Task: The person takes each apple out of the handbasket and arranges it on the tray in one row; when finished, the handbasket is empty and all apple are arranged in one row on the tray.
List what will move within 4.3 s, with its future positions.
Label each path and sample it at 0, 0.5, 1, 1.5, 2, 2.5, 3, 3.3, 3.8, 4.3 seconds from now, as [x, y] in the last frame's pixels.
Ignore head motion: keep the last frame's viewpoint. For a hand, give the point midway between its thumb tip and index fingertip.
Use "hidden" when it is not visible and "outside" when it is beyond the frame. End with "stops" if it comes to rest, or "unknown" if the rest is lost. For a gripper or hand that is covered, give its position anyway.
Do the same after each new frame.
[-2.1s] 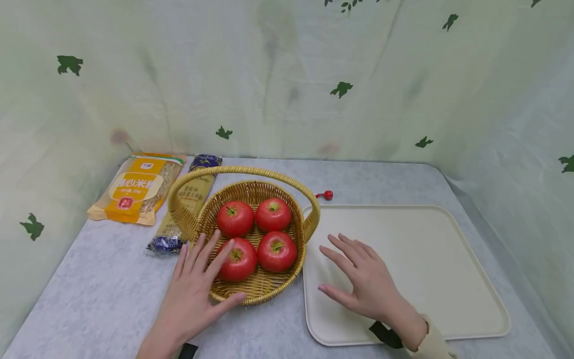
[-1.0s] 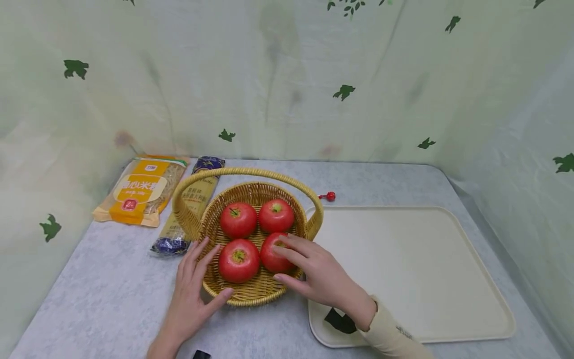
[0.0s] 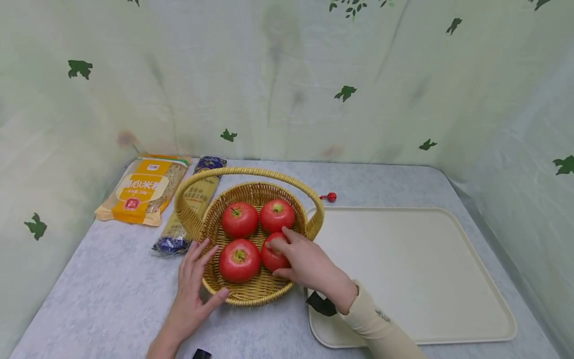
red apple: [277, 253] [274, 252] [272, 251] [273, 255] [295, 257] [331, 260] [343, 257] [342, 257] [338, 259] [336, 258]
right hand: [262, 260] [259, 258] [255, 255] [257, 254] [281, 257] [322, 258] [334, 256] [330, 256] [326, 260] [323, 258]

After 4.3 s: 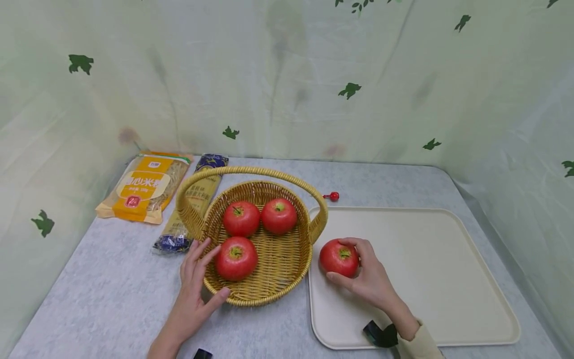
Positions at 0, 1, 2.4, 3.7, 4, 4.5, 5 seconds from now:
right hand: [325, 258] [320, 263] [289, 268] [227, 260] stops

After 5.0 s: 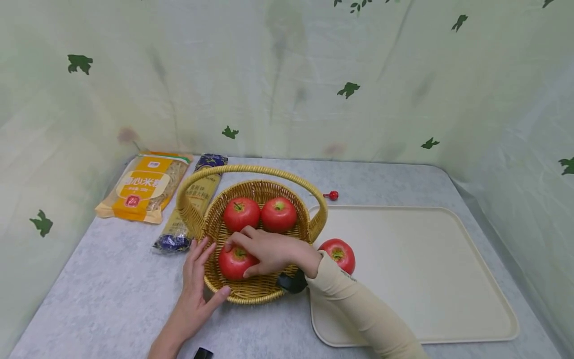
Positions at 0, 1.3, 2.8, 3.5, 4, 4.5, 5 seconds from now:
red apple: [238, 260] [246, 257] [255, 248] [260, 243] [269, 246] [287, 253] [323, 257]
right hand: [228, 262] [236, 262] [238, 247] [243, 239] [254, 242] [274, 252] [310, 254]

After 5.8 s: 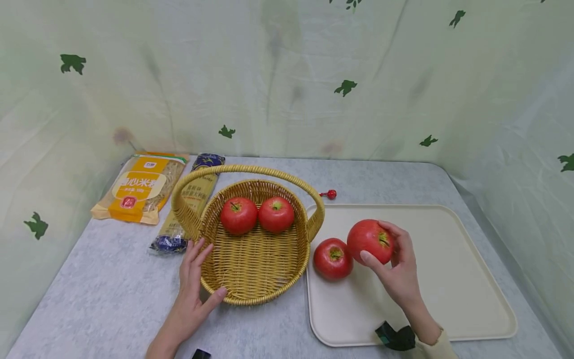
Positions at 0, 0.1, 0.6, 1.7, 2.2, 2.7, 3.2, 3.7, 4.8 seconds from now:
red apple: [370, 242] [374, 243] [377, 249] [372, 254] stops
right hand: [363, 238] [366, 239] [367, 244] [362, 249] [359, 249] [358, 249] [355, 246] [317, 251] [244, 213]

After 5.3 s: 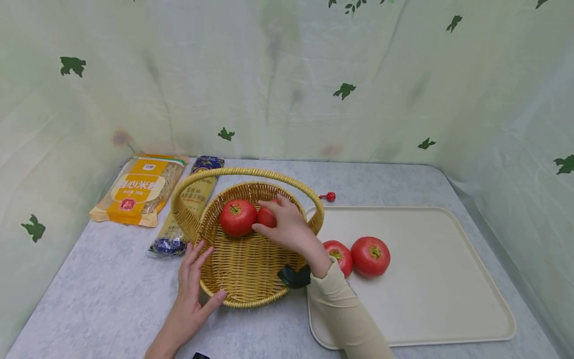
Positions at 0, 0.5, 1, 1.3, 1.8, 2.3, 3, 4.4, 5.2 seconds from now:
red apple: [273, 216] [273, 217] [271, 223] [270, 224] [270, 225] [270, 228] [268, 232] [265, 232] [295, 247]
right hand: [248, 214] [254, 216] [254, 223] [255, 226] [255, 226] [255, 231] [252, 232] [247, 229] [281, 244]

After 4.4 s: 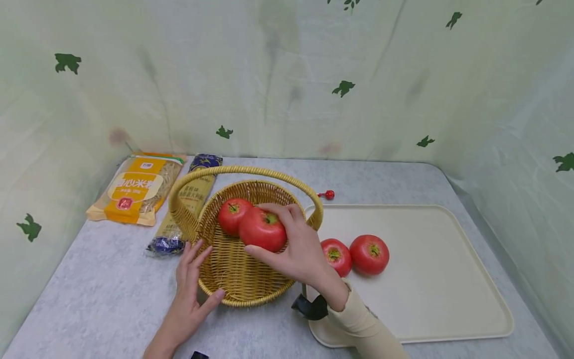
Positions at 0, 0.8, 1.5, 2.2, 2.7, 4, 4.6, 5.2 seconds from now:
red apple: [264, 230] [294, 245] [343, 246] [381, 235] [405, 233] [409, 253] [404, 252] [403, 252]
right hand: [245, 228] [280, 243] [332, 244] [375, 233] [398, 226] [399, 247] [395, 244] [394, 243]

